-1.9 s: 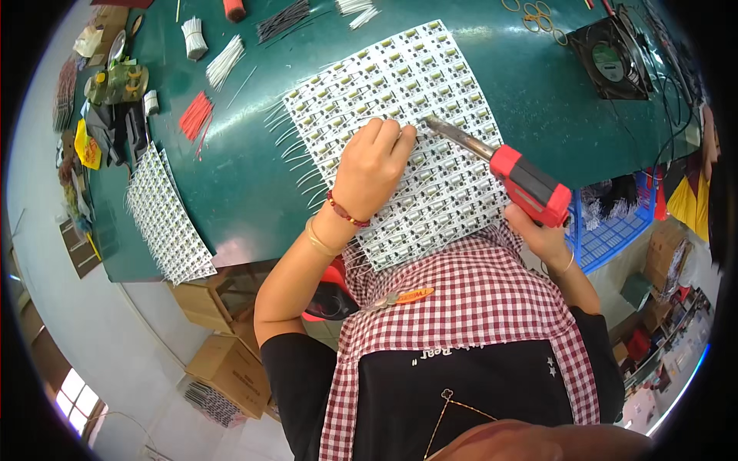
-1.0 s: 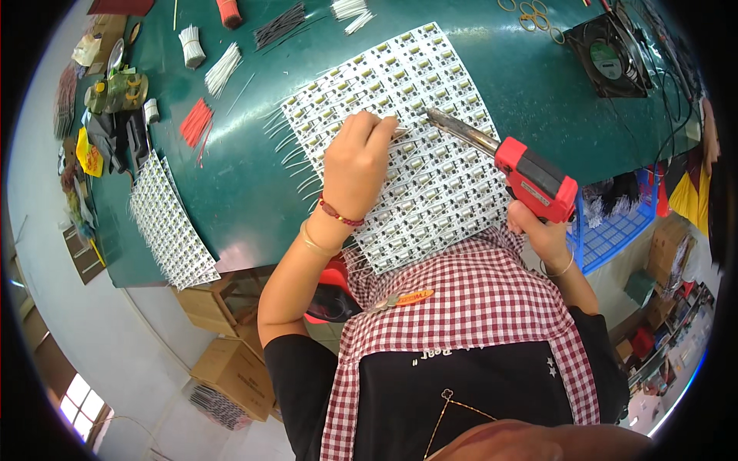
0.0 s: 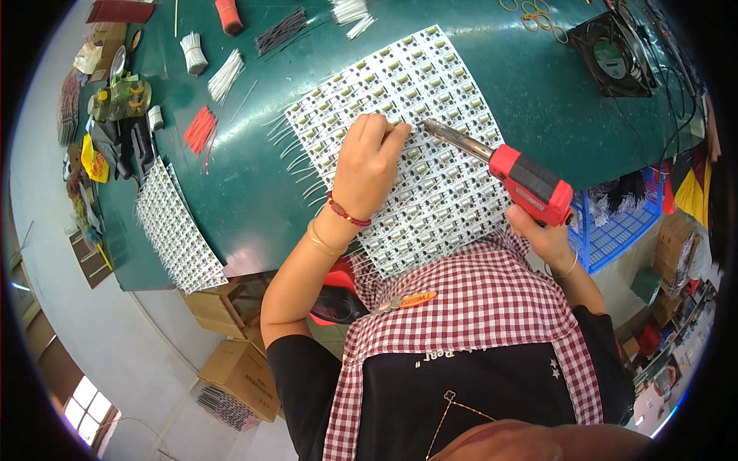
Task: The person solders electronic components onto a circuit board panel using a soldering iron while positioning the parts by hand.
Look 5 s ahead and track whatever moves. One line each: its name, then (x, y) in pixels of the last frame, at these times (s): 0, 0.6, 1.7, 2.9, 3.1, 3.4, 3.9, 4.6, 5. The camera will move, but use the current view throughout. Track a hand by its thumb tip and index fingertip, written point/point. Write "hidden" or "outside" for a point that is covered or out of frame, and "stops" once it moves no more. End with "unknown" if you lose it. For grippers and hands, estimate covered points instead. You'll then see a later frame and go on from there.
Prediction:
right hand: (505, 213)/(509, 193) (506, 216)/(509, 196) (509, 216)/(514, 197) (513, 213)/(515, 197) (509, 214)/(511, 197) (510, 210)/(512, 209) (509, 215)/(511, 197) (506, 217)/(510, 195) (512, 205)/(512, 214)

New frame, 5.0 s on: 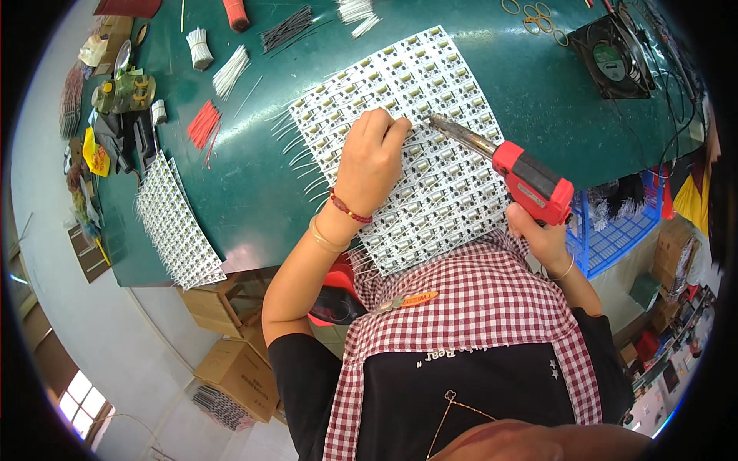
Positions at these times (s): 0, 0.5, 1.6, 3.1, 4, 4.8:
red and black soldering gun: (526, 176) (537, 169) (515, 163) (528, 156) (520, 158) (517, 161)
thin white wire: (414, 123) (379, 134) (411, 120) (406, 107) stops
left hand: (394, 135)/(405, 125) (359, 144)/(367, 134) (392, 134)/(402, 123) (392, 110)/(394, 105) stops
right hand: (512, 204)/(512, 213) (515, 203)/(520, 199) (499, 200)/(501, 185) (511, 192)/(513, 183) (501, 193)/(507, 187) (498, 198)/(503, 187)

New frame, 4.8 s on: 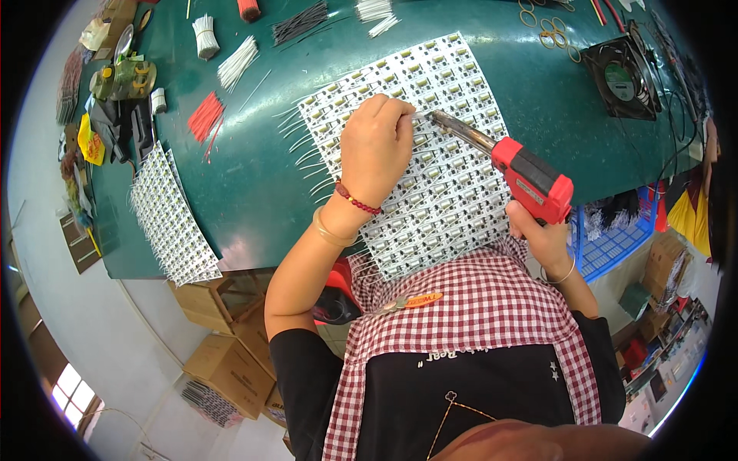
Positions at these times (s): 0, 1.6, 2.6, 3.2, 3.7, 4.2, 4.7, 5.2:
red and black soldering gun: (525, 173) (542, 168) (526, 176) (552, 162) (531, 154) stops
left hand: (403, 115)/(406, 111) (403, 114)/(408, 111) (406, 118)/(409, 115) (401, 116)/(406, 113) (402, 112)/(403, 99) (400, 111)/(398, 93) stops
right hand: (504, 208)/(510, 198) (521, 200)/(519, 175) (508, 206)/(509, 209) (528, 195)/(527, 192) (512, 191)/(517, 178) stops

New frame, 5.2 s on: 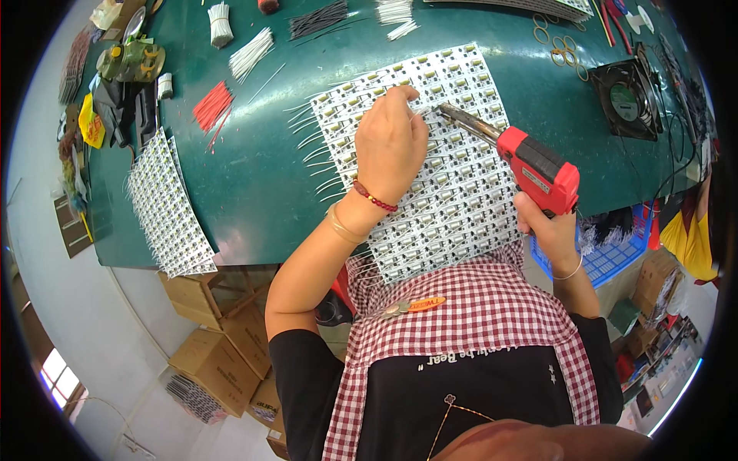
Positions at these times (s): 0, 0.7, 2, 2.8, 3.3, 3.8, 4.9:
red and black soldering gun: (532, 164) (555, 162) (545, 154) (512, 166) (513, 170) (517, 166) (579, 161)
thin white wire: (422, 113) (424, 111) (459, 159) (482, 203) (491, 207) (496, 203) (412, 120)
left hand: (411, 114)/(411, 96) (412, 114)/(413, 97) (449, 153)/(451, 150) (479, 209)/(480, 200) (481, 212)/(485, 200) (485, 213)/(491, 203) (399, 127)/(404, 121)
right hand: (513, 198)/(519, 186) (531, 196)/(534, 183) (508, 198)/(514, 184) (494, 208)/(512, 174) (494, 211)/(517, 172) (501, 203)/(523, 174) (558, 190)/(550, 194)

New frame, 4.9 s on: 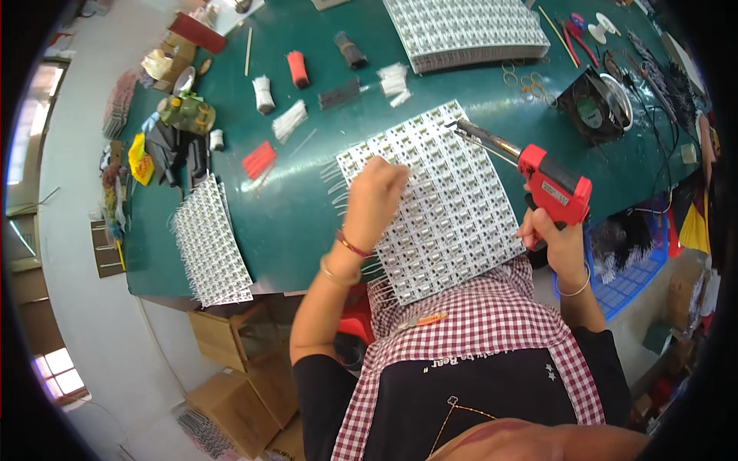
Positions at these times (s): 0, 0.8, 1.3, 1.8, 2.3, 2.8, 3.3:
red and black soldering gun: (549, 180) (515, 188) (513, 191) (518, 188) (516, 189) (513, 194) (527, 181)
thin white wire: (412, 173) (429, 161) stops
left hand: (402, 179)/(405, 175) (407, 171)/(422, 161) (412, 171)/(421, 163) stops
right hand: (534, 209)/(530, 214) (502, 218)/(507, 215) (501, 222)/(507, 219) (504, 218)/(509, 215) (503, 220)/(508, 217) (500, 224)/(507, 220) (518, 212)/(515, 212)

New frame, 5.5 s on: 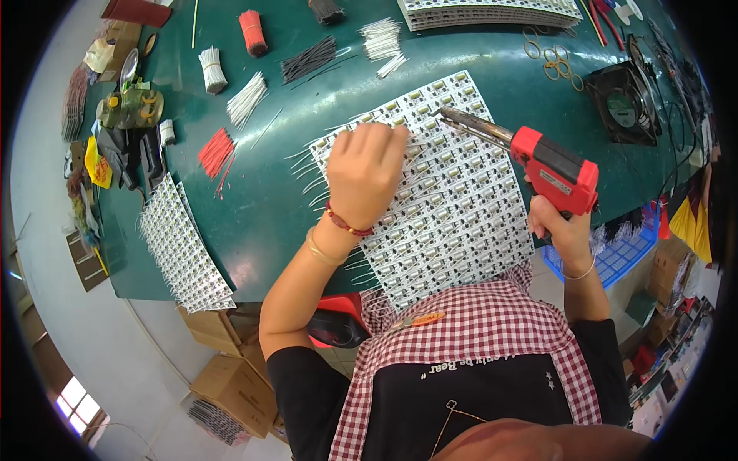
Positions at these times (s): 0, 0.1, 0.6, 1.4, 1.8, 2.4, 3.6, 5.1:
red and black soldering gun: (548, 164) (543, 165) (527, 166) (523, 172) (529, 168) (522, 173) (528, 158) (524, 153)
thin white wire: (413, 139) (408, 128) (418, 129) (418, 132) (416, 131) (417, 132) (415, 127) (410, 120)
left hand: (396, 143)/(403, 136) (390, 130)/(397, 123) (397, 142)/(411, 131) (399, 146)/(409, 133) (395, 144)/(407, 133) (394, 148)/(409, 133) (398, 140)/(407, 130) (392, 133)/(401, 122)
right hand: (532, 199)/(530, 177) (527, 204)/(529, 179) (511, 204)/(516, 196) (509, 211)/(513, 200) (513, 206)/(517, 192) (508, 211)/(513, 203) (513, 198)/(519, 189) (510, 192)/(514, 184)

